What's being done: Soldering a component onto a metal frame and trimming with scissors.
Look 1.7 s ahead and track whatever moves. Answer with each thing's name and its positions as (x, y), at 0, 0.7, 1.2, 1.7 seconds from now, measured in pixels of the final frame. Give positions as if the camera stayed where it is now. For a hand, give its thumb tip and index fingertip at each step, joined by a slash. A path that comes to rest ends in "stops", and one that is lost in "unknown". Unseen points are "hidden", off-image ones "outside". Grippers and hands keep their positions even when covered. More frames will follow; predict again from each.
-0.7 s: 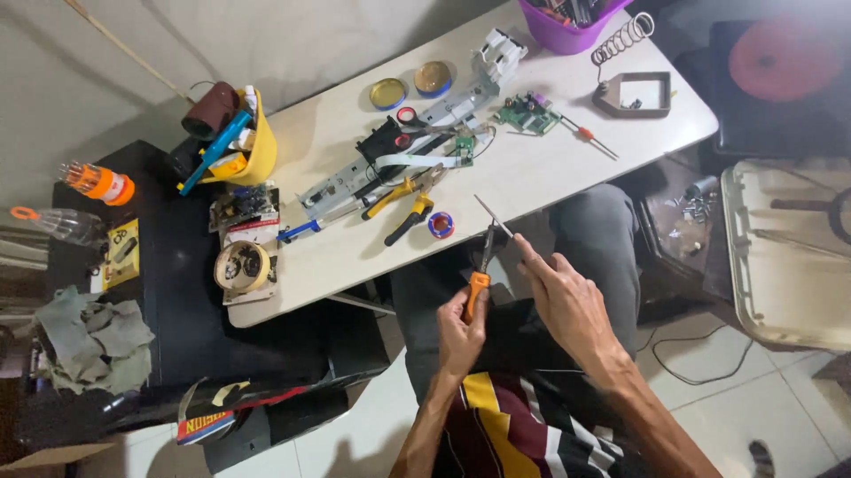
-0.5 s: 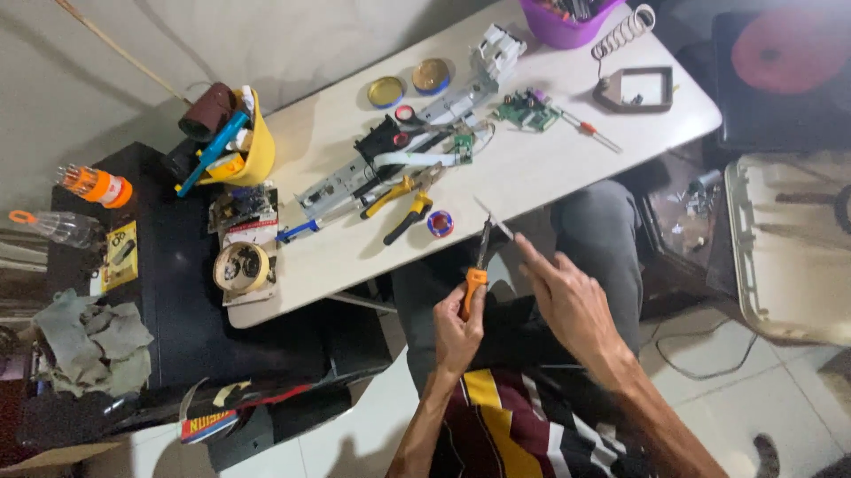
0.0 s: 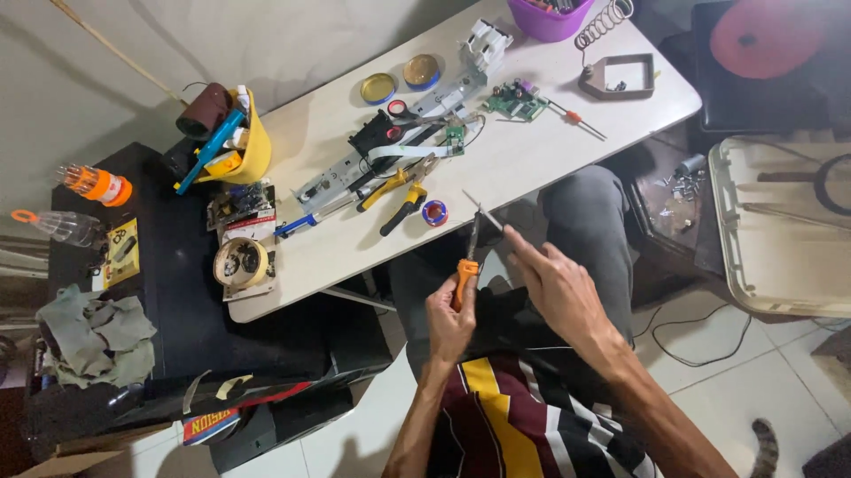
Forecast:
thin metal file: (497, 224) (502, 225) (524, 203) (509, 222)
right hand: (515, 260)/(504, 228) (519, 261)/(507, 229) (531, 246)/(527, 207) (530, 266)/(513, 234)

